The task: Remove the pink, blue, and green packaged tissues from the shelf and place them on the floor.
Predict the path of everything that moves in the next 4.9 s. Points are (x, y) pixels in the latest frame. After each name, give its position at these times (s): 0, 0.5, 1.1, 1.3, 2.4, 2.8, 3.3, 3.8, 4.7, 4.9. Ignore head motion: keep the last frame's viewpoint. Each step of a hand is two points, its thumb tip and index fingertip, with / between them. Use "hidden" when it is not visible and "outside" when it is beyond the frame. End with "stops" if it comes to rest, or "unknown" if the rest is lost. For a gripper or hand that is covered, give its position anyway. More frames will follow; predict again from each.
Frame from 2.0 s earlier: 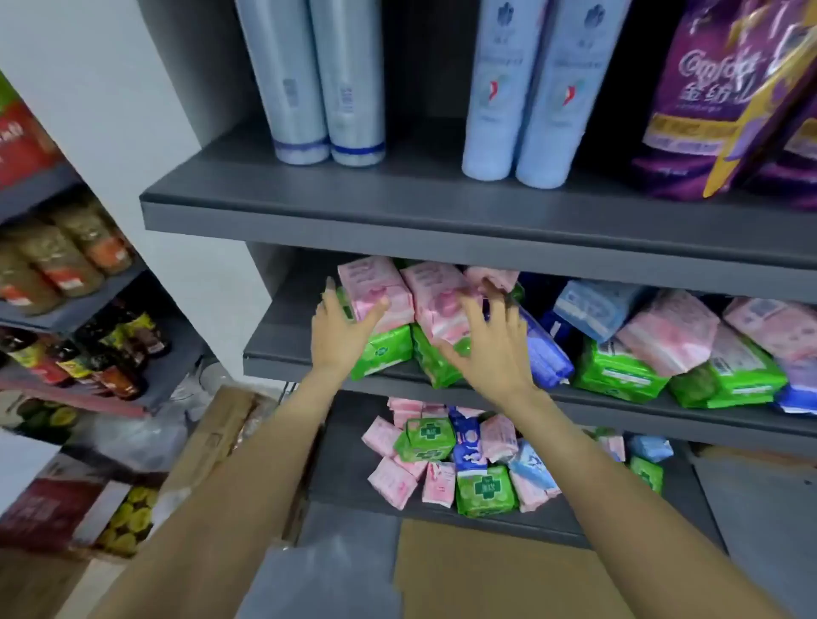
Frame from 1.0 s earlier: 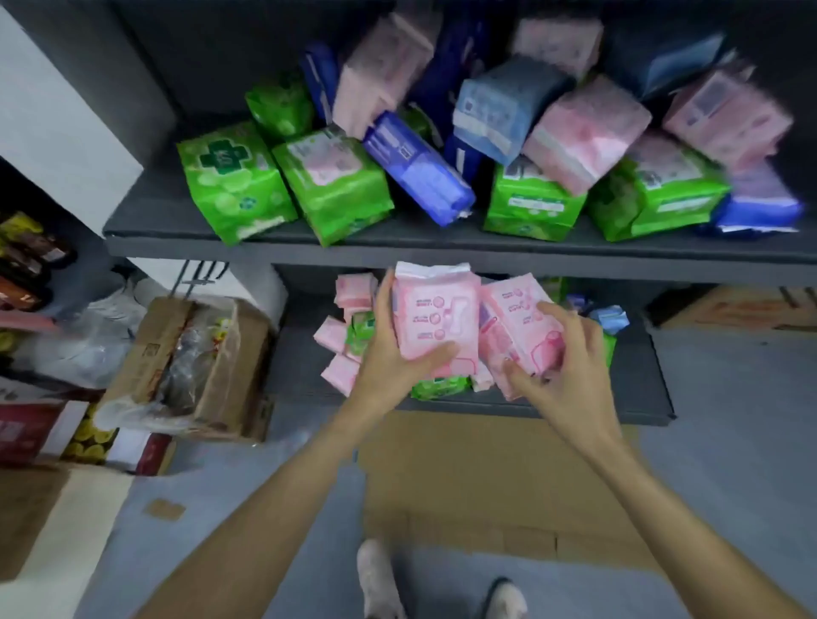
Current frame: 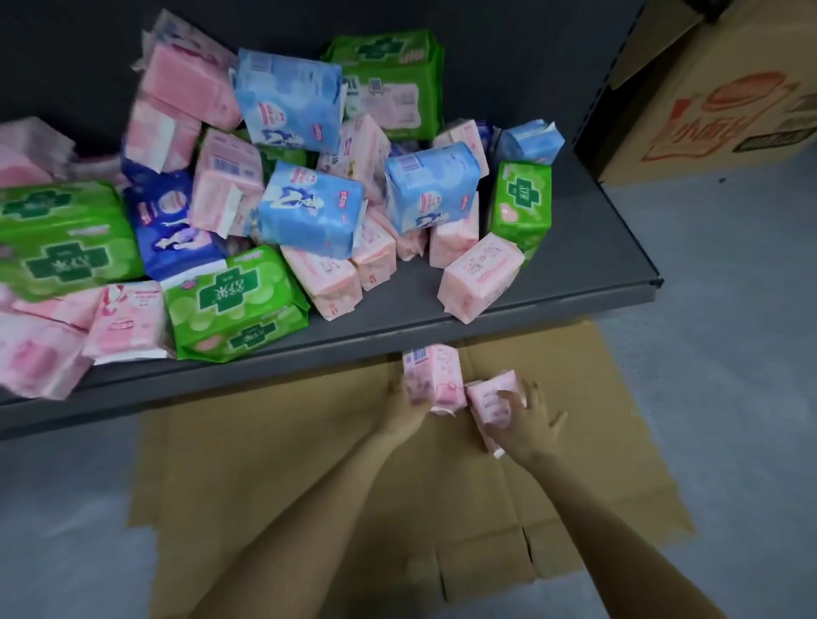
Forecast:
pink tissue pack with white edge: (434, 378) (406, 387) stops
pink tissue pack with white edge: (495, 408) (510, 426) stops
dark blue tissue pack: hidden hidden hidden hidden hidden (289, 250) (402, 382) (445, 435) (441, 488) (441, 488)
bright pink tissue pack: hidden hidden hidden hidden hidden (472, 303) (501, 357) (505, 363) (494, 387) (494, 387)
left hand: (439, 390)/(418, 378) (365, 241)/(377, 243) unknown
right hand: (485, 420)/(501, 389) (450, 270)/(439, 255) unknown

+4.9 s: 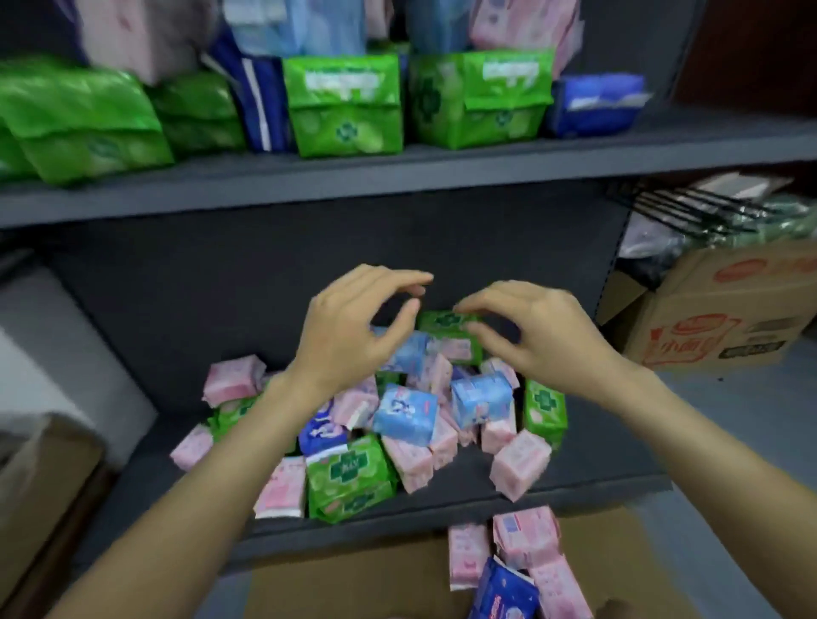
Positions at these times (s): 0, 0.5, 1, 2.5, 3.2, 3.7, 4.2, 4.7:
pale pink cotton tissue pack: (140, 36) (140, 36) outside outside (442, 340) (472, 538) (471, 548) (466, 556)
pink tissue pack with barcode: (526, 26) (526, 26) (526, 26) outside (554, 338) (556, 573) (548, 571) (544, 573)
left hand: (413, 295)/(425, 277) (258, 40)/outside outside (358, 51)/outside (444, 353)/(395, 303) (477, 544)/(449, 500) (470, 556)/(451, 511) (457, 540)/(451, 504)
right hand: (470, 324)/(458, 314) (352, 65)/(347, 29) (212, 9)/outside outside (533, 346)/(570, 320) (540, 595)/(587, 562) (527, 600)/(551, 574) (536, 571)/(534, 538)

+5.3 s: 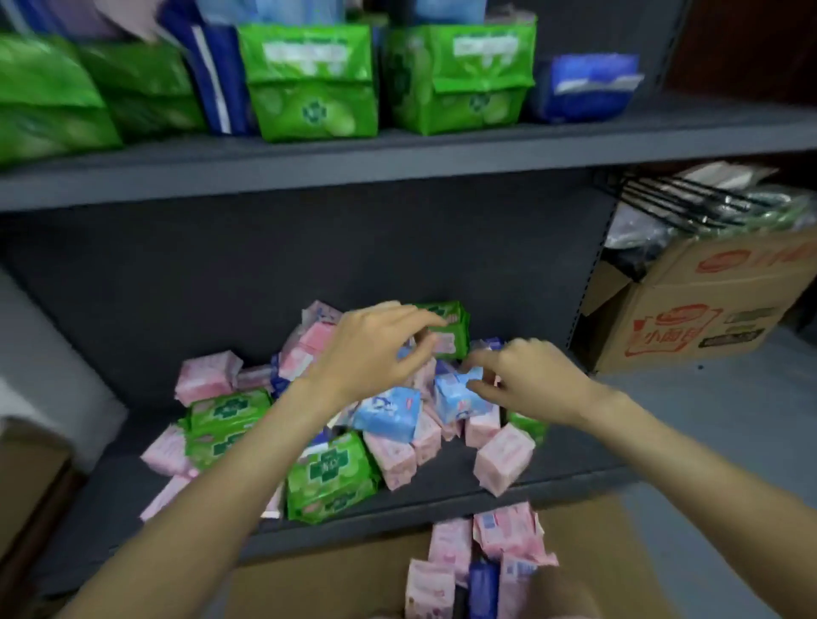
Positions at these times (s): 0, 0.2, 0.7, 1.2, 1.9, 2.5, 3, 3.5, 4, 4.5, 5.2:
green tissue pack: (310, 80) (310, 80) (310, 80) (302, 68) (299, 79) (214, 45) (37, 103) (153, 404) (124, 604) outside outside
large green tissue pack: (460, 74) (460, 74) (460, 74) (456, 60) outside (379, 50) (315, 244) (262, 439) (215, 594) outside outside
left hand: (434, 332)/(442, 324) (391, 173)/(407, 160) (379, 61)/(310, 29) (365, 95)/outside (334, 137)/(297, 14) (256, 110)/outside (87, 189)/outside (157, 407)/(117, 357) outside/(74, 598) outside (180, 503)/(147, 479)
right hand: (464, 379)/(455, 367) (463, 208)/(446, 201) (397, 66)/(441, 12) (418, 47)/(462, 1) (458, 93)/outside (369, 91)/outside (328, 246)/(450, 190) (277, 415)/(324, 345) (232, 586)/(244, 528) outside/(161, 595) (264, 521)/(259, 472)

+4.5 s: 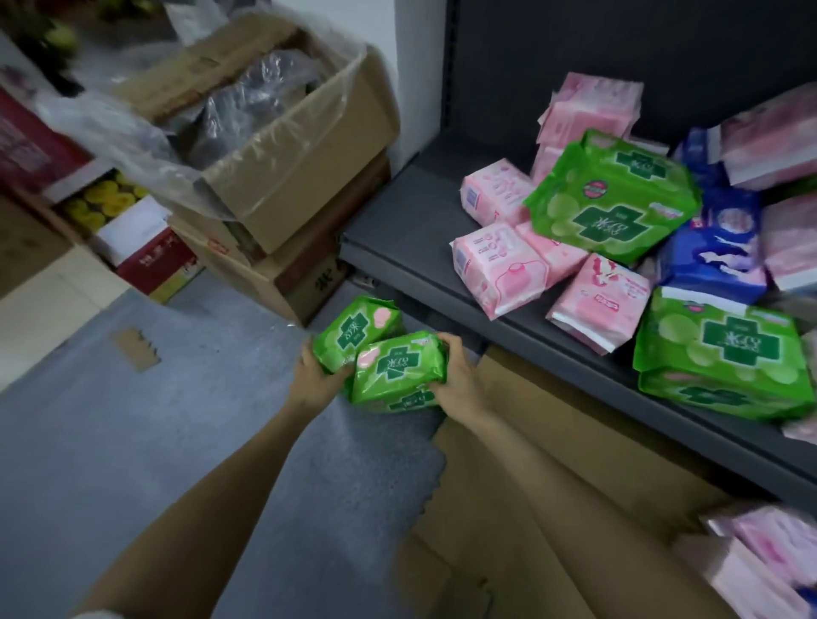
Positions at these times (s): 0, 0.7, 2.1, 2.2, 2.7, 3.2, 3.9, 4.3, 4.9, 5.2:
large green tissue pack: (398, 371) (396, 352) stops
green tissue pack with cross logo: (613, 197) (613, 197) (451, 390) (389, 416) (325, 421) (321, 390) (328, 386) stops
green tissue pack with cross logo: (724, 355) (724, 355) (559, 444) (510, 429) (445, 407) (426, 398) (425, 387) stops
left hand: (362, 362)/(320, 343) (535, 265)/(500, 209) (471, 401)/(409, 325) (406, 435)/(345, 366) (333, 396)/(290, 357) (363, 376)/(324, 327) (497, 353)/(505, 337) unknown
right hand: (427, 383)/(433, 342) (618, 361)/(637, 293) (567, 421)/(586, 412) (516, 406)/(538, 406) (431, 420)/(483, 379) (404, 432)/(426, 376) (513, 390)/(512, 377) unknown

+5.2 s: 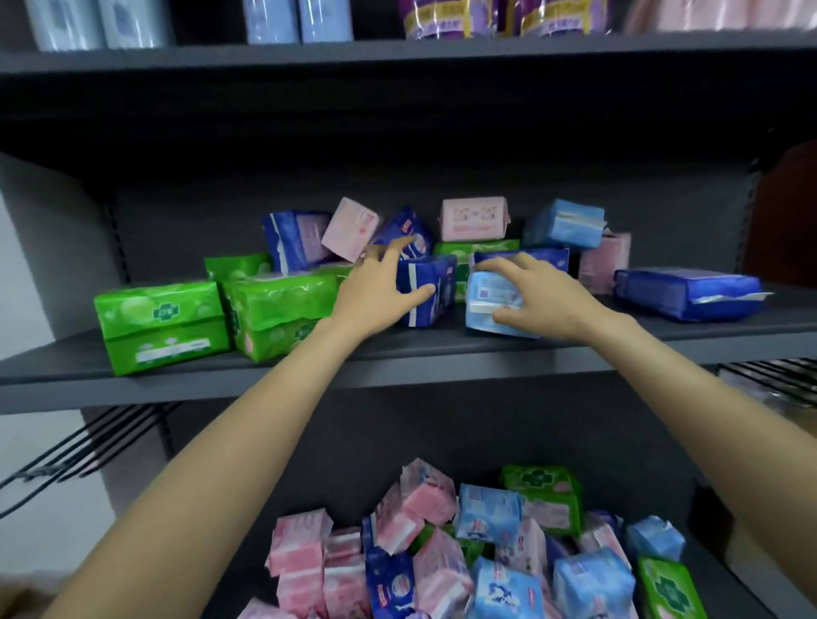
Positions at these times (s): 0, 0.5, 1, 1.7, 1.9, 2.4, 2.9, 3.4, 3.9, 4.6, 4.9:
dark blue tissue pack with white stripe: (426, 288) (441, 285) (507, 416) outside outside outside outside stops
light blue tissue pack: (503, 303) (526, 296) (650, 443) outside outside outside outside stops
dark blue tissue pack: (403, 232) (403, 232) (403, 232) (403, 232) (403, 232) (403, 232) (403, 232) (403, 232) (420, 233) (436, 235) (487, 245)
dark blue tissue pack: (530, 262) (530, 262) (530, 262) (530, 262) (530, 262) (530, 262) (530, 262) (530, 262) (511, 279) (508, 266) (573, 272)
left hand: (432, 285)/(414, 235) (433, 286)/(415, 266) (528, 459)/(473, 385) outside outside outside (568, 530)/(572, 523) (468, 294)/(473, 270) (426, 274)/(404, 232) (440, 276)/(433, 212) (496, 279)/(450, 185)
right hand: (493, 308)/(478, 263) (519, 301)/(542, 266) (645, 466)/(656, 425) outside outside outside (604, 548)/(594, 542) (534, 293)/(520, 260) (521, 295)/(508, 244) (514, 280)/(518, 224) (577, 249)/(599, 217)

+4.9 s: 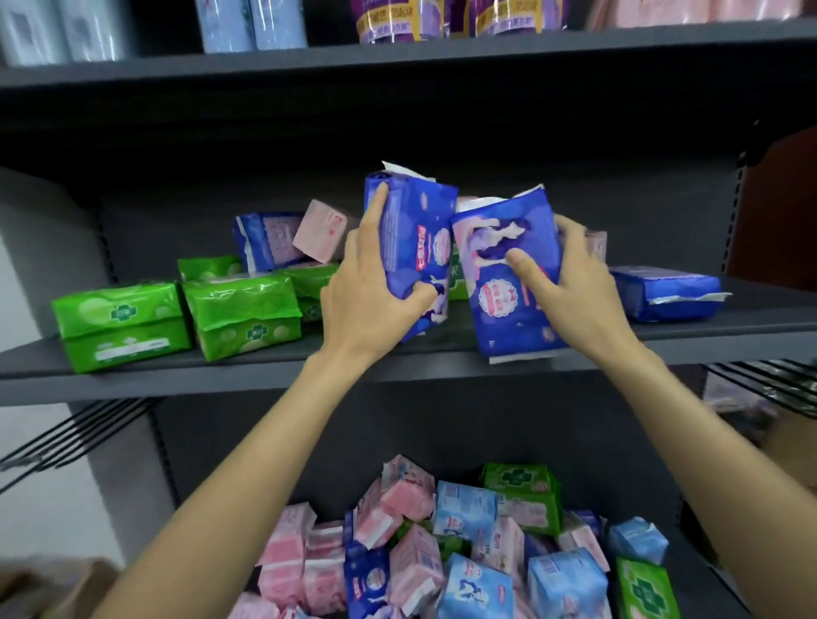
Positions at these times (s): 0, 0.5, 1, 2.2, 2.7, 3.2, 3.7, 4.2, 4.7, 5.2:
dark blue tissue pack: (411, 249) (497, 594) outside outside stops
dark blue tissue pack: (513, 274) (593, 560) outside hidden hidden hidden hidden hidden hidden outside
small pale pink tissue pack: (323, 231) (323, 231) (323, 231) (323, 231) (323, 231) (341, 225) (376, 228) (387, 291) outside outside
small pale pink tissue pack: (444, 222) (444, 222) (444, 222) (444, 222) (444, 222) (434, 222) (433, 203) (517, 307) outside outside
left hand: (429, 282)/(381, 188) (506, 565)/(452, 470) outside outside (437, 328)/(443, 321) (361, 240)/(353, 205) (384, 233)/(361, 198) (382, 287)/(343, 275) outside/(419, 581) outside
right hand: (511, 251)/(541, 219) (604, 563)/(609, 520) outside outside (494, 335)/(483, 322) (452, 257)/(425, 210) (431, 225)/(429, 167) (539, 285)/(546, 251) outside/(580, 580) outside

